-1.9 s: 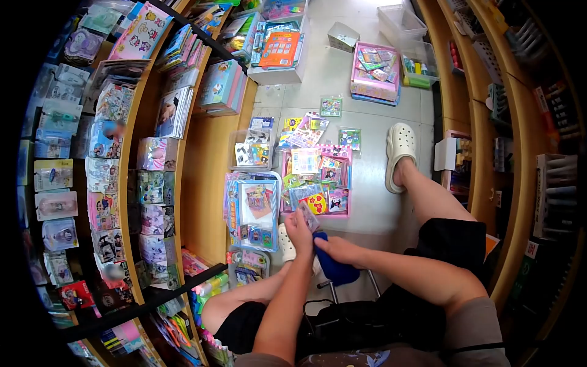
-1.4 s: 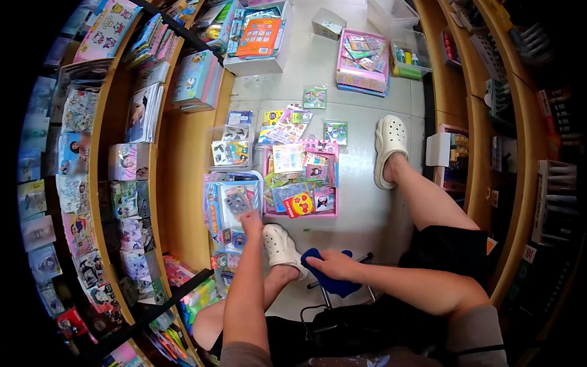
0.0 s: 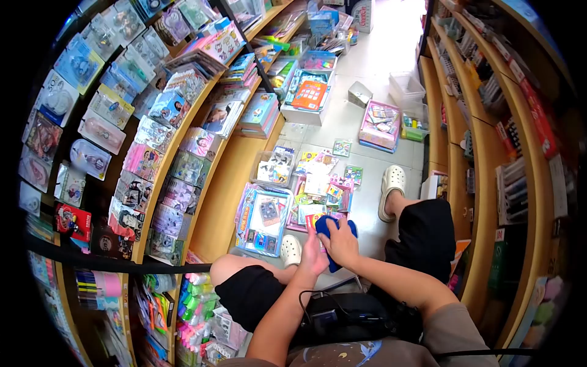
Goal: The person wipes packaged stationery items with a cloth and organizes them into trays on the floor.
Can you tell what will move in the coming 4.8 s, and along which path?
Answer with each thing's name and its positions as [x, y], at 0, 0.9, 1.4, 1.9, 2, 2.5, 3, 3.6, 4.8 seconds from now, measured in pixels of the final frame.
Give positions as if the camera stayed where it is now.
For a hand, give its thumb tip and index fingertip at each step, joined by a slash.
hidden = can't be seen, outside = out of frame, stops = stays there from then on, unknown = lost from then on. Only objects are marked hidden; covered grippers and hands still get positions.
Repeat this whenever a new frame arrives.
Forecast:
blue cloth: [334, 237] [325, 277] [367, 217] [363, 226] [363, 226] [352, 200] [348, 220] [343, 246] [342, 242]
small pink packet with black character: [314, 226] [285, 245] [267, 202] [267, 202] [267, 202] [267, 202] [267, 202] [267, 202] hidden
small yellow multicolored packet: [335, 194] [335, 194] [335, 194] [335, 194] [335, 194] [340, 206] [333, 218] [267, 217] [274, 197]
left hand: [310, 228]/[328, 224] [273, 234]/[281, 237] [315, 227]/[308, 224] [335, 187]/[338, 181] [335, 188]/[337, 183] [339, 203]/[345, 199] [331, 209]/[332, 209] [269, 217]/[263, 219] [313, 227]/[312, 227]
right hand: [322, 236]/[329, 221] [305, 258]/[307, 269] [345, 220]/[356, 220] [338, 236]/[349, 236] [338, 235]/[349, 236] [342, 207]/[351, 202] [340, 196]/[337, 206] [320, 233]/[329, 242] [324, 240]/[331, 245]

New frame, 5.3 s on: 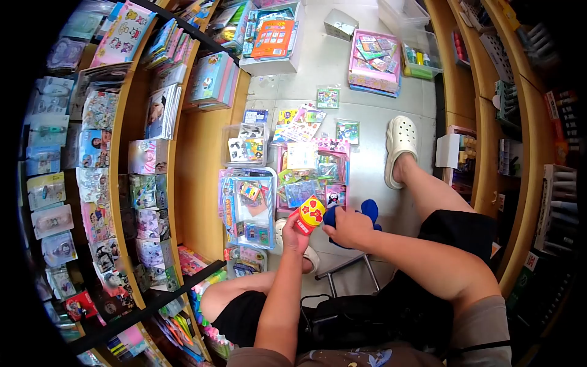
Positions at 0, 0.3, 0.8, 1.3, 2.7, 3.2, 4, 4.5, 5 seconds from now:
blue cloth: [353, 223] [328, 223] [337, 235] [342, 260] [323, 192] [344, 210] [338, 259] [346, 251] [348, 248]
red and yellow flower sticker pack: [310, 214] [324, 206] [312, 219] [244, 210] [246, 209] [246, 209] hidden hidden hidden
large pale square sticker pack: [302, 156] [302, 156] [302, 156] [302, 156] [293, 200] [307, 223] [249, 210] [251, 202] [251, 202]
left hand: [296, 213]/[302, 206] [294, 210]/[317, 204] [306, 212]/[310, 205] [244, 221]/[252, 226] [264, 212]/[301, 196] [299, 225]/[307, 213] [267, 214]/[267, 221] [301, 201]/[287, 203] [292, 206]/[285, 207]
right hand: [325, 230]/[340, 216] [316, 233]/[321, 216] [321, 204]/[316, 214] [312, 257]/[324, 252] [308, 215]/[317, 195] [328, 180]/[322, 189] [309, 257]/[320, 258] [318, 258]/[331, 258] [322, 252]/[333, 249]

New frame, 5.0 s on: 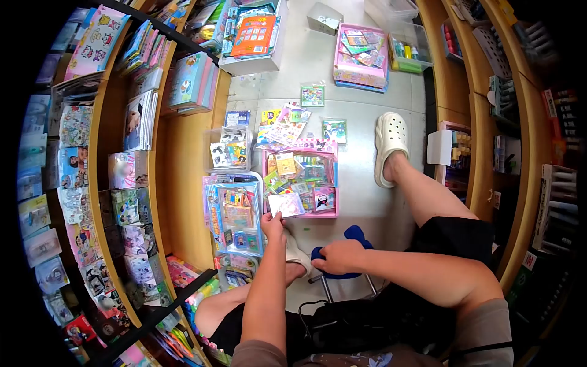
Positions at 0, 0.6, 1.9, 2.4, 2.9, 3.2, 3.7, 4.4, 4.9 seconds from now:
blue cloth: [342, 257] [321, 226] [333, 285] [333, 273] [328, 268] [326, 266] [324, 266] [329, 266] [337, 263]
blue and purple card packet: [286, 205] [317, 205] [278, 209] [261, 204] [216, 188] [208, 182] [189, 197] [188, 167] [188, 167]
left hand: [280, 212]/[273, 212] [293, 212]/[310, 200] [256, 215]/[258, 213] [242, 208]/[245, 206] [212, 201]/[215, 200] [203, 193]/[206, 192] [186, 205]/[188, 205] [266, 193]/[258, 186] [283, 207]/[268, 201]
right hand: [315, 263]/[326, 258] [310, 231]/[316, 208] [301, 283]/[312, 273] [301, 276]/[315, 266] [296, 270]/[312, 262] [295, 268]/[312, 262] [297, 267]/[314, 257] [302, 272]/[316, 262] [307, 273]/[321, 262]

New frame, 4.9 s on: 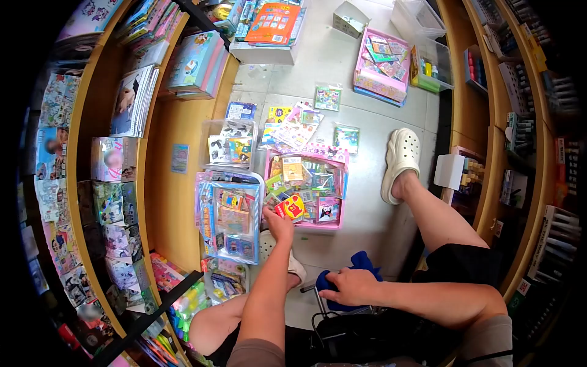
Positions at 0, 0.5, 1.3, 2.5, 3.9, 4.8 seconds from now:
blue cloth: [350, 284] [339, 239] [344, 290] [348, 270] [311, 346] [327, 292]
red and yellow sticker pack: [290, 208] [329, 209] [292, 234] [229, 215] stops
thick yellow-orange card pack: [293, 169] [293, 169] [293, 169] [286, 170] [285, 311] [232, 252]
left hand: [285, 215]/[269, 207] [324, 230]/[330, 220] [286, 240]/[287, 229] [295, 176]/[281, 162] [268, 319]/[273, 307] [228, 268]/[213, 245]
right hand: [320, 295]/[332, 281] [330, 243]/[340, 222] [322, 270]/[318, 280] [323, 279]/[331, 266] [292, 329]/[278, 332] [287, 292]/[290, 264]

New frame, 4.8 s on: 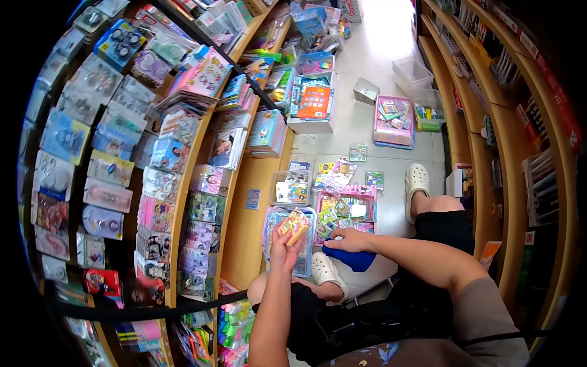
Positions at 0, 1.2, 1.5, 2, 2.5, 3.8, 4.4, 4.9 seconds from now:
blue cloth: [352, 255] [353, 243] [354, 243] [355, 243] [356, 243] [359, 244] [358, 244] [359, 251]
thick yellow-orange card pack: [293, 227] [322, 210] [326, 209] [327, 209] [326, 219] [334, 227] [332, 227] [276, 213]
left hand: [290, 230]/[283, 221] [315, 224]/[311, 219] [317, 223]/[314, 219] [318, 224]/[314, 219] [322, 227]/[316, 219] [329, 225]/[319, 224] [325, 226]/[318, 222] [273, 218]/[273, 219]
right hand: [325, 245]/[329, 239] [332, 228]/[332, 223] [335, 227]/[335, 223] [335, 228]/[335, 223] [335, 229]/[336, 226] [344, 232]/[339, 230] [337, 233]/[335, 227] [340, 245]/[340, 242]

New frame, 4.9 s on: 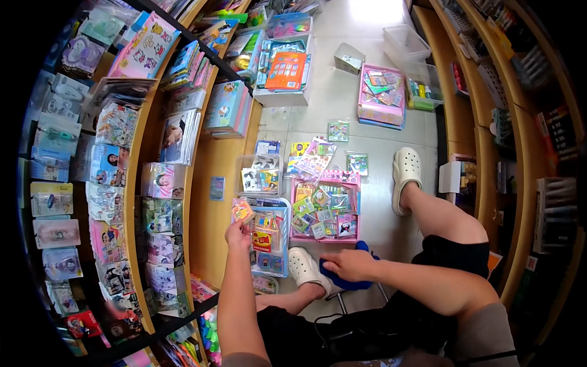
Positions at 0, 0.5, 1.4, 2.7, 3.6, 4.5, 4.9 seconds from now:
thick yellow-orange card pack: [243, 212] [213, 200] [221, 187] stops
small yellow-green card pack: [305, 206] [305, 206] [308, 200] [311, 224] [244, 232] [217, 200] [217, 200]
left hand: [240, 218]/[240, 219] [212, 205]/[215, 207] [315, 203]/[302, 193] [305, 221]/[315, 224] [238, 230]/[240, 227] [314, 200]/[303, 192] [329, 203]/[317, 187]
right hand: [325, 266]/[324, 258] [338, 263]/[337, 257] [336, 258]/[335, 253] [323, 242]/[325, 240] [336, 272]/[337, 256] [339, 283]/[339, 269] [339, 283]/[340, 269]

